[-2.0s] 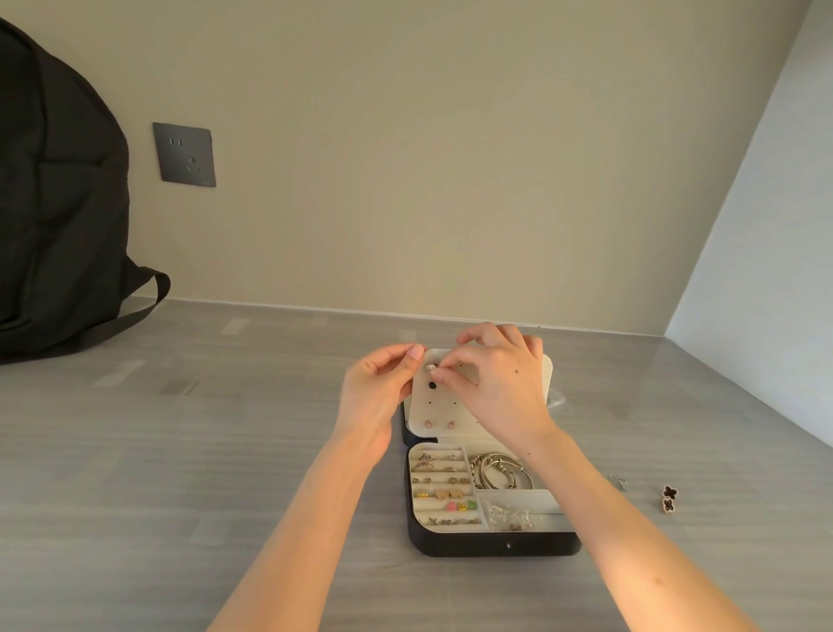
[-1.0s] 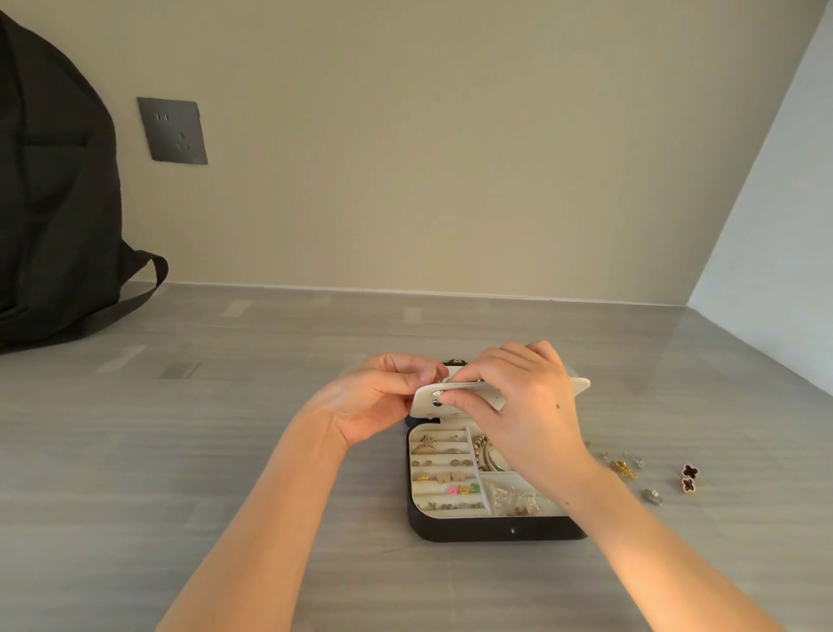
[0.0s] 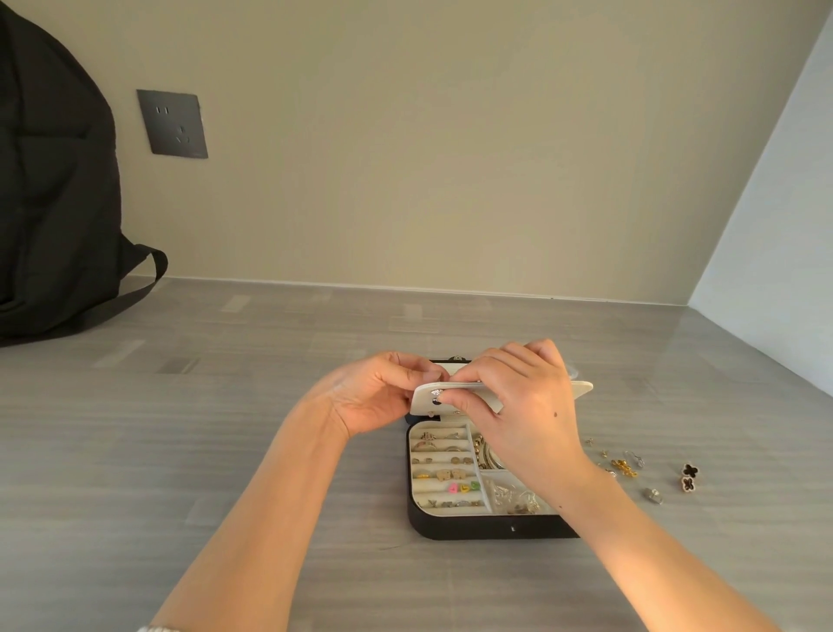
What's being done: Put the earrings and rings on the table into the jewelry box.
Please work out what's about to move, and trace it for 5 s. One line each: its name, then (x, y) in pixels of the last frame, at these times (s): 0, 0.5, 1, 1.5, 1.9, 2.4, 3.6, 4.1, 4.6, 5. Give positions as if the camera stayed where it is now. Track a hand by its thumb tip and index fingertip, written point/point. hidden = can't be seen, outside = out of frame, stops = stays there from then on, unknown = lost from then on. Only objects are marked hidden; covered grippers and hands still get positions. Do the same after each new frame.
white perforated earring panel: (492, 399) (490, 400) (491, 399) (491, 399) (492, 396) (491, 398) (485, 395) (495, 380) (486, 368) (485, 368)
silver flower stud earring: (436, 395) (433, 400) (436, 397) (436, 399) (441, 392) (439, 394) (443, 387) (446, 348) stops
left hand: (443, 386)/(445, 385) (434, 397)/(440, 392) (446, 385)/(440, 389) (449, 387)/(442, 393) (444, 376)/(451, 379) (443, 380)/(447, 387) (442, 367)/(444, 381) (424, 349)/(434, 340) (429, 349)/(425, 311) (429, 365)/(435, 318)
right hand: (437, 378)/(453, 380) (431, 386)/(457, 386) (438, 381)/(460, 384) (439, 382)/(459, 383) (442, 378)/(461, 381) (438, 378)/(458, 381) (441, 368)/(457, 366) (538, 349)/(533, 333) (697, 444)/(665, 441) (633, 479)/(627, 480)

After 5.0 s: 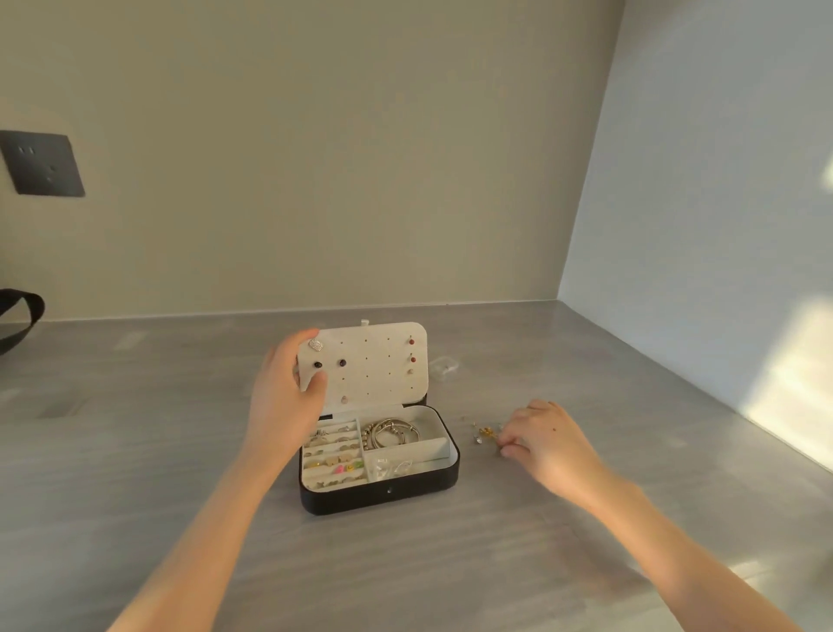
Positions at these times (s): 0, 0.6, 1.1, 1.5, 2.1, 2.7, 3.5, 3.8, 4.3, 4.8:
silver flower stud earring: (502, 446) (324, 358) (327, 371) (320, 376) (317, 381) (318, 379) (309, 385) (336, 361) (347, 362) (346, 362)
left hand: (316, 370)/(318, 329) (324, 350)/(331, 359) (328, 367)/(330, 374) (323, 374)/(325, 377) (326, 373)/(322, 383) (324, 377)/(323, 385) (308, 359)/(310, 370) (311, 350)/(318, 362) (313, 352)/(323, 361) (318, 361)/(328, 367)
right hand: (494, 440)/(493, 442) (315, 363)/(320, 362) (327, 377)/(318, 367) (321, 384)/(320, 380) (319, 382)/(320, 378) (315, 381)/(315, 377) (312, 385)/(312, 386) (340, 358)/(342, 364) (349, 358)/(351, 359) (347, 360)/(367, 328)

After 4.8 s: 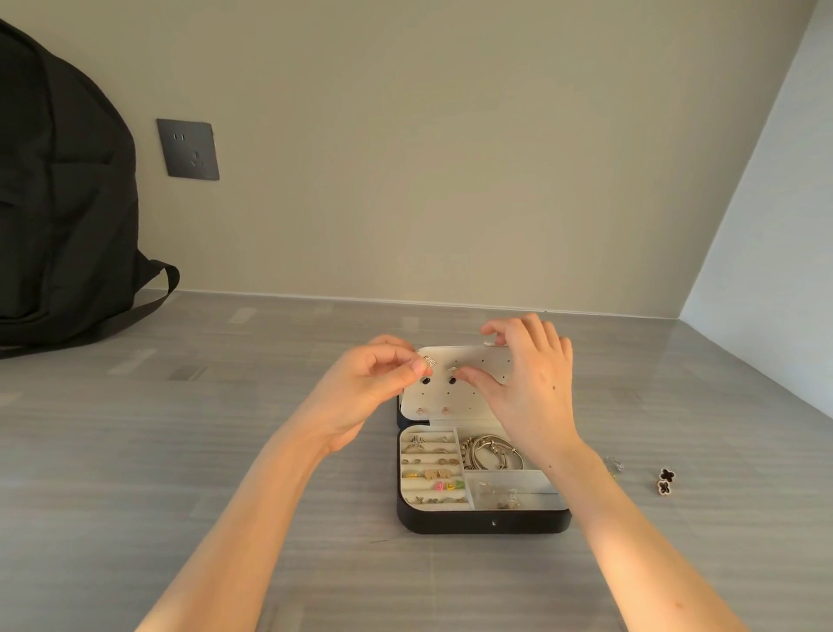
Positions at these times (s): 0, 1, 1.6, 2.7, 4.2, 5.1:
white perforated earring panel: (474, 384) (478, 416) (481, 414) (479, 416) (480, 396) (470, 375)
silver flower stud earring: (454, 369) (460, 419) (460, 415) (459, 419) (463, 394) (456, 357)
left hand: (430, 366)/(439, 374) (448, 397)/(455, 403) (464, 403)/(469, 408) (457, 405)/(453, 401) (464, 398)/(453, 396) (408, 364)/(411, 324)
right hand: (453, 366)/(479, 334) (457, 403)/(471, 404) (457, 403)/(470, 401) (458, 402)/(472, 403) (462, 378)/(473, 373) (620, 504)/(620, 498)

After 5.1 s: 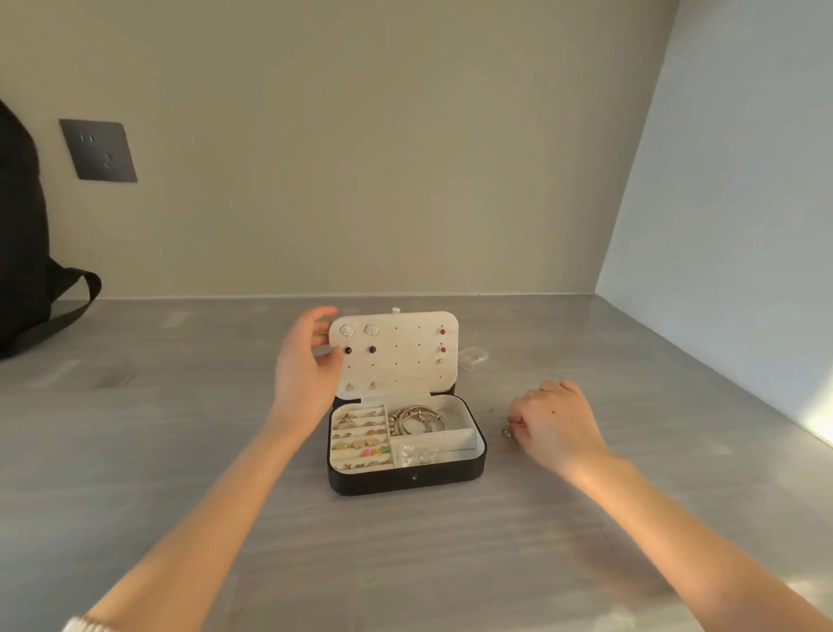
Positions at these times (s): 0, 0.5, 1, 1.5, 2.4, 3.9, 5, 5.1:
white perforated earring panel: (394, 353) (396, 354) (396, 355) (401, 359) (397, 358) (391, 362) (409, 394) (409, 392)
small gold stud earring: hidden hidden (372, 342) (364, 350) (353, 345) (401, 345) hidden hidden
left hand: (336, 348)/(336, 311) (343, 352)/(363, 315) (365, 345)/(381, 338) (363, 356)/(367, 360) (357, 350)/(356, 358) (351, 351)/(350, 356) (399, 388)/(402, 388) (399, 387)/(400, 387)
right hand: (532, 453)/(529, 448) (516, 405)/(507, 411) (372, 343)/(368, 345) (362, 353)/(355, 361) (350, 347)/(339, 358) (400, 339)/(400, 350) (406, 383)/(420, 385) (405, 382)/(419, 384)

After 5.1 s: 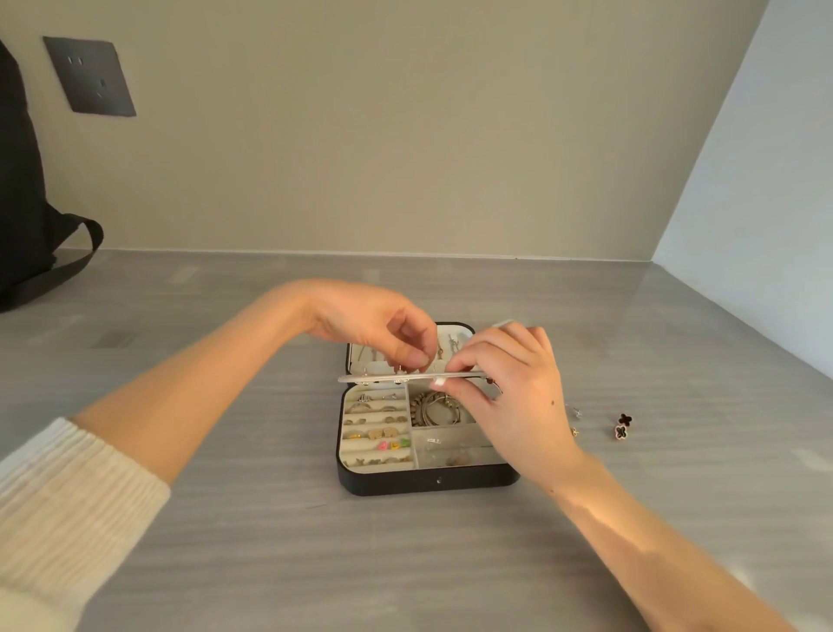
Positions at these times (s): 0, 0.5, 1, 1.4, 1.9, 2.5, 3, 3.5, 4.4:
white perforated earring panel: (436, 378) (437, 377) (438, 375) (438, 375) (436, 376) (435, 368) (435, 371) (436, 363) (436, 337)
small gold stud earring: hidden hidden hidden (572, 430) (572, 430) (572, 430) (572, 430) (568, 415) (561, 389)
left hand: (424, 368)/(426, 369) (432, 367)/(434, 370) (432, 365)/(434, 368) (434, 362)/(430, 360) (433, 367)/(434, 369) (436, 352)/(435, 353) (433, 356)/(435, 361) (427, 350)/(441, 345) (437, 307)/(461, 303)
right hand: (432, 365)/(449, 367) (433, 364)/(449, 366) (432, 364)/(447, 367) (435, 358)/(447, 362) (432, 358)/(448, 356) (433, 349)/(448, 353) (430, 353)/(446, 354) (433, 349)/(456, 338) (544, 376)/(551, 385)

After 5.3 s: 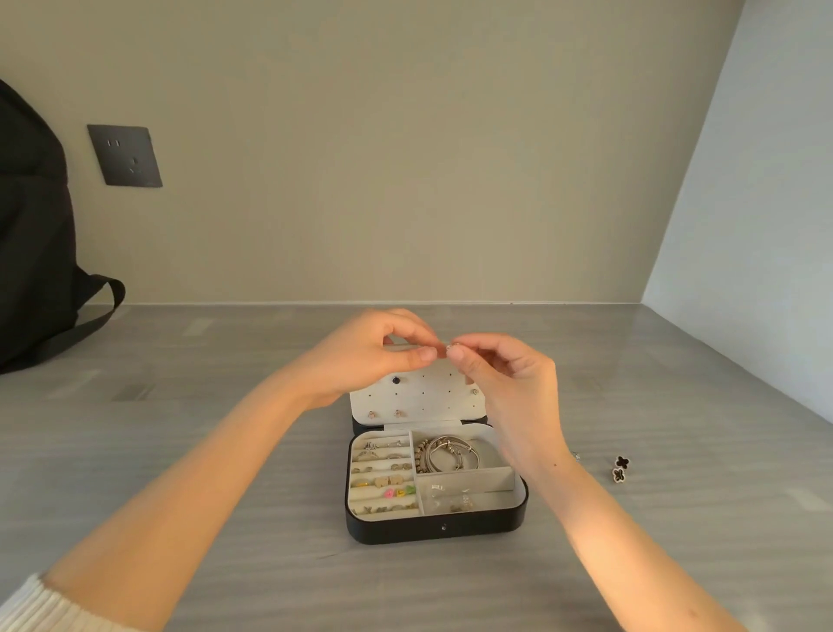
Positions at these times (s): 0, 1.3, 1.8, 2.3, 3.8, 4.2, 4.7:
white perforated earring panel: (424, 386) (419, 389) (423, 385) (420, 380) (435, 411) stops
small gold stud earring: (445, 349) (425, 362) (436, 355) (455, 367) hidden hidden hidden
left hand: (442, 353)/(452, 353) (429, 352)/(430, 361) (434, 342)/(436, 353) (427, 327)/(428, 335) (450, 386)/(450, 394) (462, 393)/(464, 400) (461, 392)/(463, 394)
right hand: (448, 350)/(451, 340) (427, 361)/(429, 370) (438, 357)/(433, 359) (461, 363)/(460, 364) (463, 393)/(480, 391) stops

